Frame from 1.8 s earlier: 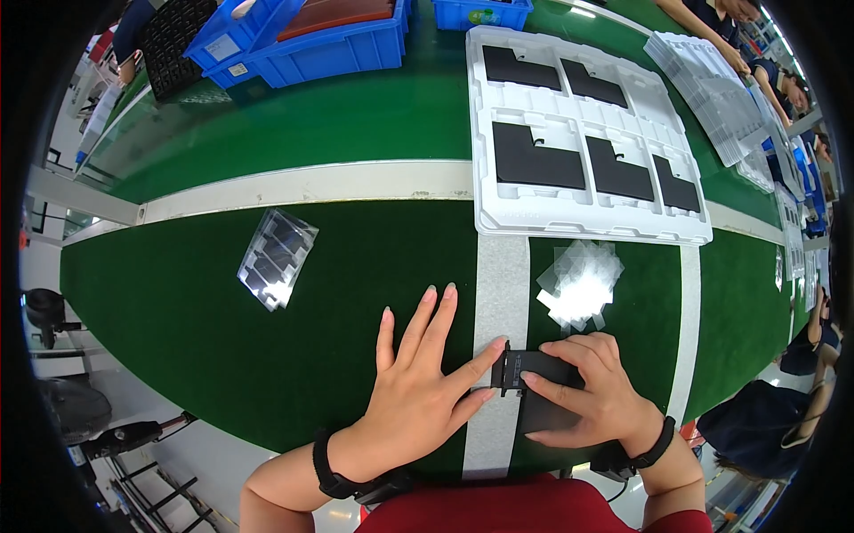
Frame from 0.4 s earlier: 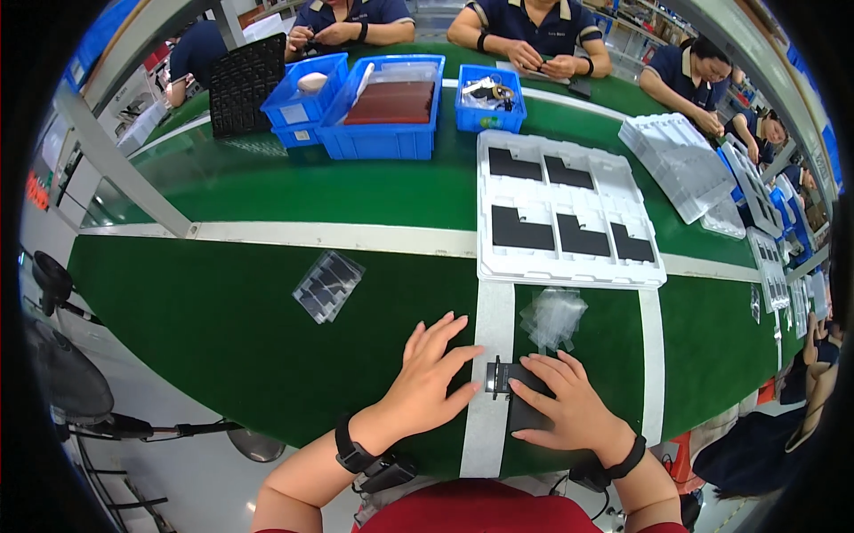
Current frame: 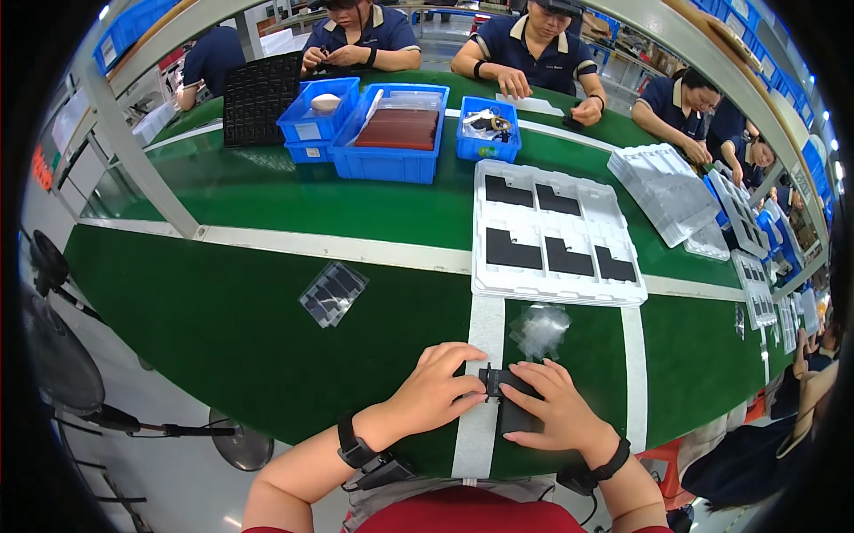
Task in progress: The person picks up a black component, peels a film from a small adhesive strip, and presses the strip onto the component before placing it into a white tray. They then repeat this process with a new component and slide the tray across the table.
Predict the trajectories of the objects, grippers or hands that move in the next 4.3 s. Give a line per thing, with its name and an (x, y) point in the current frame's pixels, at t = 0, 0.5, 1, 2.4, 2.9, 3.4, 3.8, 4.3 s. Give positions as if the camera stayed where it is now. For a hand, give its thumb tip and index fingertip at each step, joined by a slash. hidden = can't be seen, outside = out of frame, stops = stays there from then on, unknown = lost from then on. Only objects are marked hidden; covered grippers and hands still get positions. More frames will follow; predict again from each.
black L-shaped component: (518, 398) (523, 391) (627, 346) (544, 294) (511, 328) (526, 309) (542, 336) (561, 356)
small clear backing film: (483, 382) (457, 328) hidden hidden hidden hidden hidden hidden
left hand: (479, 401)/(478, 392) (445, 322)/(446, 326) (532, 329)/(528, 319) (510, 268)/(500, 255) (429, 407)/(407, 137) (553, 308)/(531, 256) (512, 291)/(565, 257) (419, 237)/(564, 255)
right hand: (511, 435)/(507, 390) (517, 424)/(517, 379) (687, 341)/(612, 314) (595, 292)/(601, 281) (534, 294)/(498, 316) (588, 323)/(576, 288) (583, 309)/(586, 289) (581, 296)/(550, 302)

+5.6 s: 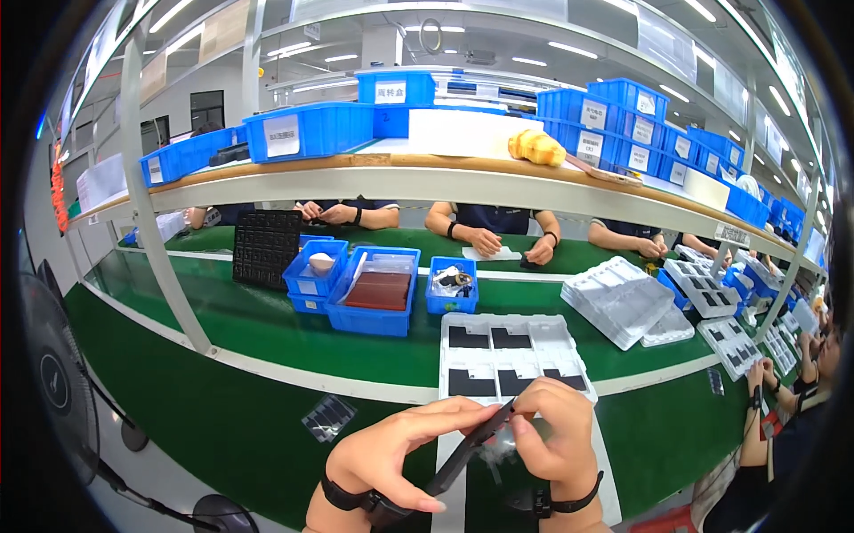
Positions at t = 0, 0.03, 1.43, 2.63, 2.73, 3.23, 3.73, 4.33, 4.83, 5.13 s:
black L-shaped component: (471, 446) (468, 449) (477, 441) (490, 434) (495, 432) (479, 421) (472, 414) (467, 445) (485, 409) (486, 398)
left hand: (447, 511)/(495, 403) (442, 513)/(495, 406) (460, 502)/(504, 409) (484, 494)/(506, 389) (485, 492)/(508, 388) (457, 499)/(476, 398) (455, 490)/(470, 394) (462, 494)/(469, 385) (502, 462)/(483, 361) (501, 452)/(479, 358)
right hand: (519, 416)/(526, 415) (516, 420)/(524, 419) (517, 416)/(528, 419) (506, 435)/(515, 431) (508, 435)/(517, 430) (494, 453)/(503, 451) (493, 452)/(500, 446) (481, 433)/(483, 426) (501, 414)/(509, 406) (503, 411)/(519, 402)

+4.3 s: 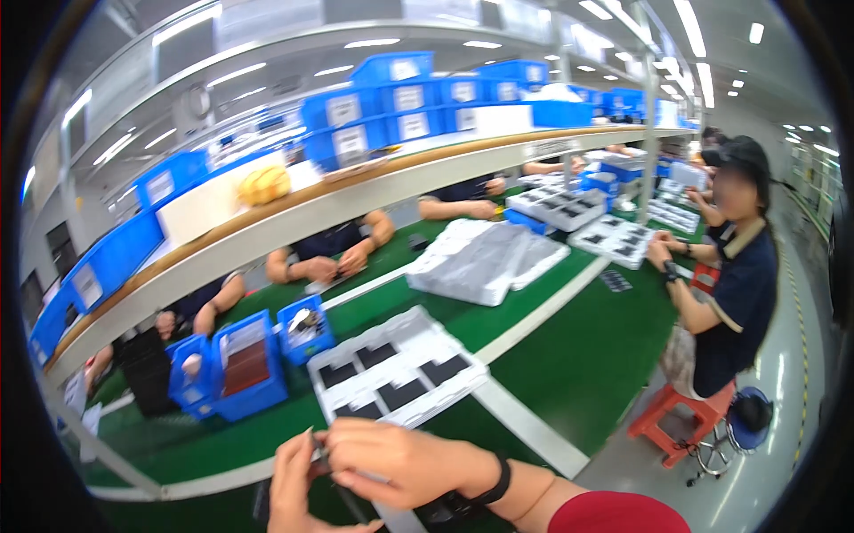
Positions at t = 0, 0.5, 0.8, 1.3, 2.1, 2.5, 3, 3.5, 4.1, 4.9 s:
black L-shaped component: (339, 490) (337, 453) (334, 442) (339, 442) (345, 459) (345, 460) (356, 467) (357, 472) (379, 497) (383, 511)
left hand: (379, 528)/(307, 438) (388, 490)/(310, 411) (387, 480)/(306, 410) (388, 480)/(312, 412) (390, 504)/(330, 414) (393, 508)/(327, 417) (397, 516)/(339, 426) (391, 517)/(343, 432) outside/(375, 456) outside/(397, 477)
right hand: (340, 477)/(337, 471) (353, 452)/(352, 444) (353, 448)/(361, 435) (359, 440)/(365, 436) (361, 442)/(363, 441) (357, 450)/(359, 446) (358, 472)/(368, 457) (362, 477)/(372, 462) (384, 499)/(373, 439) (394, 511)/(345, 458)

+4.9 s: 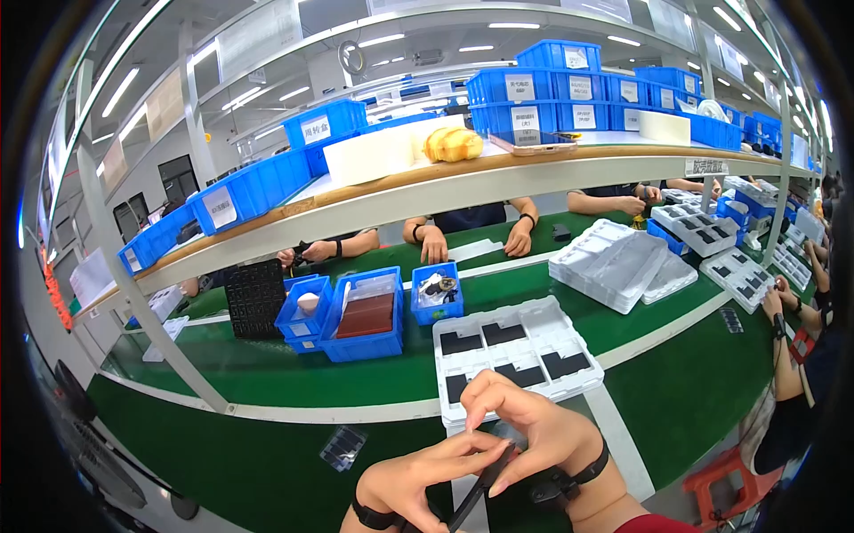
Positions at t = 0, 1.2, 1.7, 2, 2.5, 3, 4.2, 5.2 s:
black L-shaped component: (480, 486) (452, 431) (463, 422) (462, 420) (456, 434) (450, 446) (454, 464) (448, 438)
left hand: outside/(508, 455) (484, 520)/(430, 376) (492, 505)/(426, 372) (428, 480)/(434, 365) (415, 424)/(454, 391) (398, 424)/(438, 424) (444, 469)/(406, 411) (432, 449)/(427, 412)
right hand: (492, 488)/(471, 426) (468, 406)/(459, 401) (473, 401)/(473, 400) (476, 394)/(476, 394) (463, 412)/(462, 408) (455, 432)/(457, 424) (434, 431)/(414, 445) (485, 426)/(488, 419)

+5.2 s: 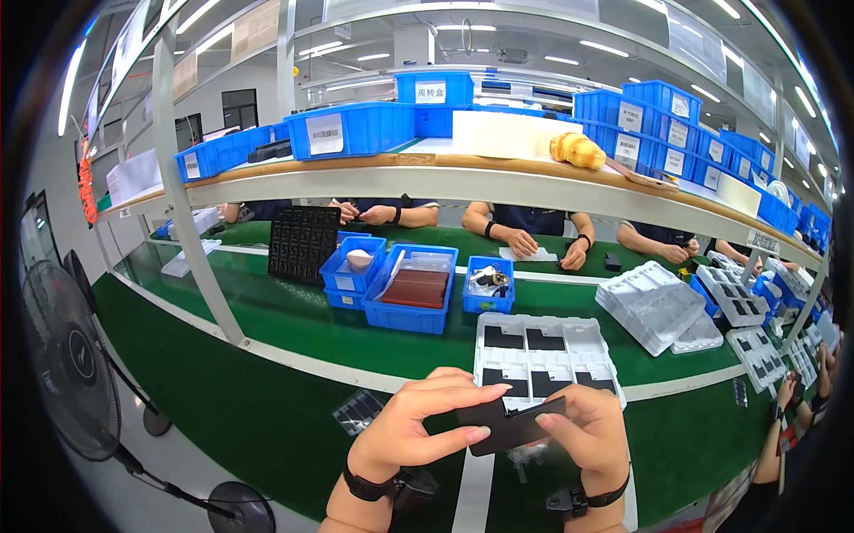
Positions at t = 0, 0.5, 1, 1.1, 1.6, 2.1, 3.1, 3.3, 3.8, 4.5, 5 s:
black L-shaped component: (510, 425) (516, 416) (509, 407) (510, 405) (678, 305) (586, 333) (578, 342) stops
left hand: (490, 433)/(499, 395) (488, 416)/(470, 373) (489, 400)/(512, 366) (489, 396)/(512, 367) (476, 360)/(485, 355) (498, 399)/(480, 370) (491, 395)/(481, 372) (477, 389)/(470, 370) (465, 381)/(462, 371) (467, 377)/(470, 371) (459, 392)/(461, 384)
right hand: (539, 421)/(541, 415) (550, 410)/(547, 404) (546, 399)/(541, 397) (546, 396)/(541, 397) (686, 328)/(673, 328) (603, 328)/(601, 332) (577, 338)/(588, 316) (636, 504)/(634, 483) unknown

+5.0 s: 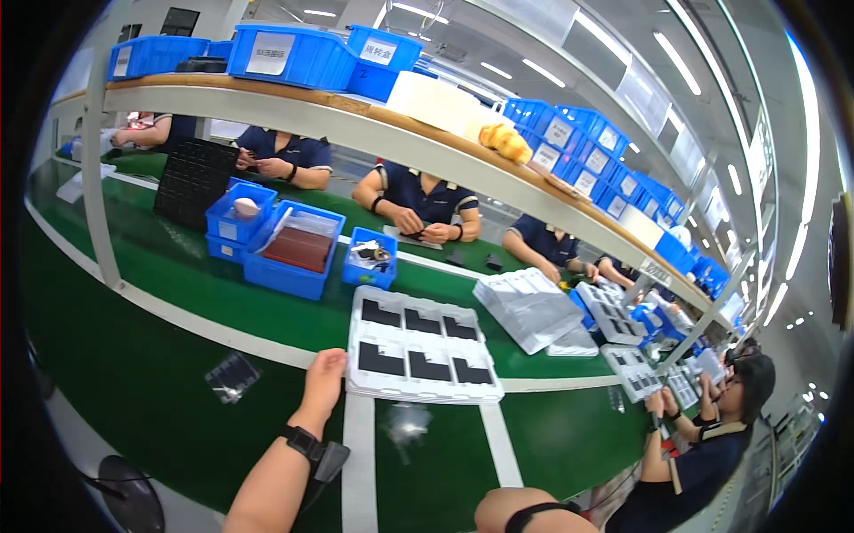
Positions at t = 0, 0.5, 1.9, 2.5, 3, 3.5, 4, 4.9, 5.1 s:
black L-shaped component: (459, 330) (459, 330) (459, 330) (473, 320) (470, 322) (475, 323) (479, 325) (471, 323) (470, 322)
left hand: (344, 359)/(346, 352) (349, 352)/(352, 346) (353, 364)/(352, 355) (358, 371)/(355, 355) (355, 374)/(356, 356) (337, 368)/(336, 346) (353, 372)/(350, 351) (360, 374)/(355, 353) (359, 376)/(355, 353)

